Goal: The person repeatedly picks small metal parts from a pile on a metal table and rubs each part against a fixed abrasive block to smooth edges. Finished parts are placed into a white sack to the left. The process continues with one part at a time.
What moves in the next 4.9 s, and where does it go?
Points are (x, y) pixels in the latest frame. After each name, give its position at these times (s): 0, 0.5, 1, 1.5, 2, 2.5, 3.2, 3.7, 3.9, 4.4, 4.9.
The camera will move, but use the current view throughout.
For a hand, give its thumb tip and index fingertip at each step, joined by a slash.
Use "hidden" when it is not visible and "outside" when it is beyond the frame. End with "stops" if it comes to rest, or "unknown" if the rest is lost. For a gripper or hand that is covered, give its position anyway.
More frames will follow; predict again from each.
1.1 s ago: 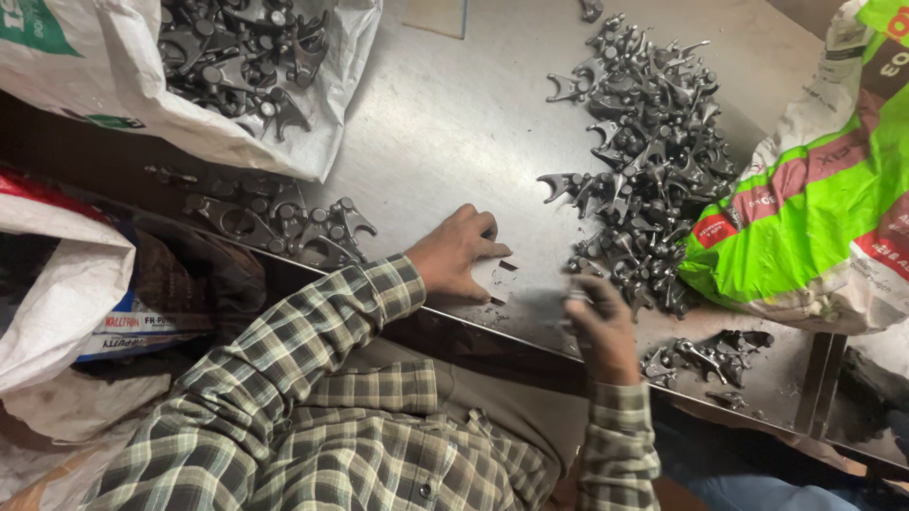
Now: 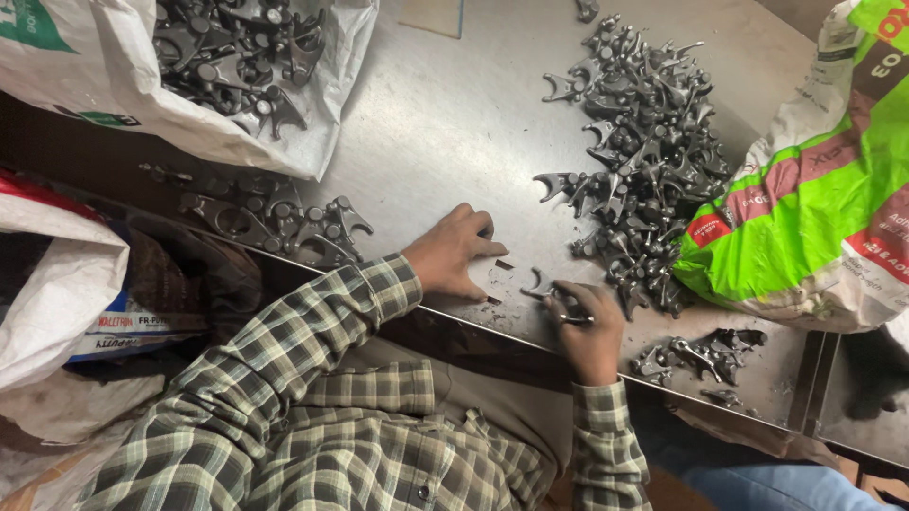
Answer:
metal shift fork: (554, 297) (523, 288) (669, 337) hidden hidden hidden hidden hidden hidden hidden hidden
metal shift fork: (585, 248) (585, 248) (585, 248) (579, 255) (573, 261) (547, 287) (532, 288) (568, 269) (551, 279) (528, 287) (525, 290)
right hand: (548, 302)/(562, 283) (521, 294)/(530, 274) (703, 345)/(698, 315) (574, 246)/(582, 201) (552, 269)/(564, 260) (537, 297)/(555, 278) (535, 296)/(538, 277) (562, 276)/(556, 262) (550, 295)/(566, 275) (529, 299)/(541, 275) (524, 299)/(536, 281)

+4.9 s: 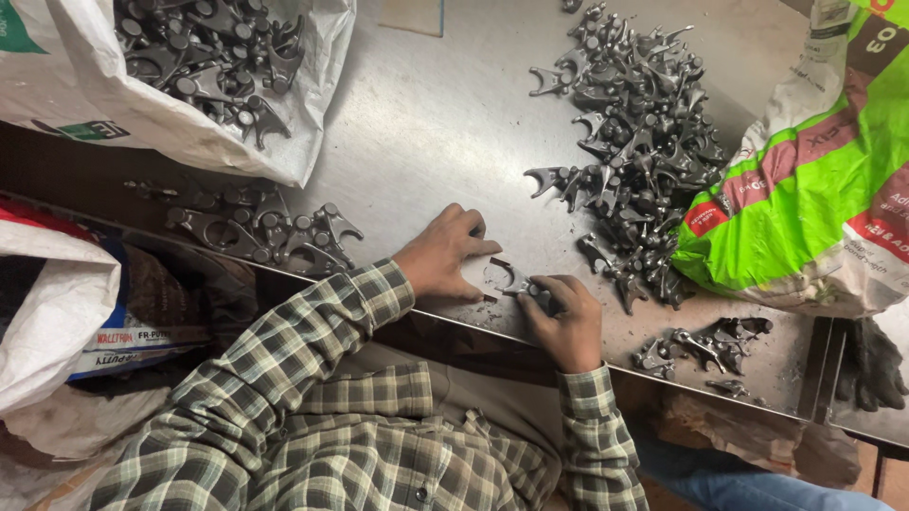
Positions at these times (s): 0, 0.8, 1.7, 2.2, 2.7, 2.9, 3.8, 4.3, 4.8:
metal shift fork: (596, 258) (593, 247) (528, 288) (525, 286) (520, 284) (522, 282) hidden hidden hidden
left hand: (477, 301)/(497, 252) (479, 297)/(497, 251) (477, 296)/(497, 250) (480, 296)/(500, 250) (478, 300)/(500, 254) (479, 295)/(500, 249) (480, 294)/(501, 250) (476, 297)/(496, 252) (461, 301)/(469, 246)
right hand: (524, 296)/(535, 277) (596, 257)/(586, 233) (523, 295)/(534, 276) (522, 293)/(529, 277) (515, 293)/(523, 274) (520, 295)/(528, 268) (555, 236)/(562, 181) (591, 224)/(640, 210) (554, 248)/(566, 225)

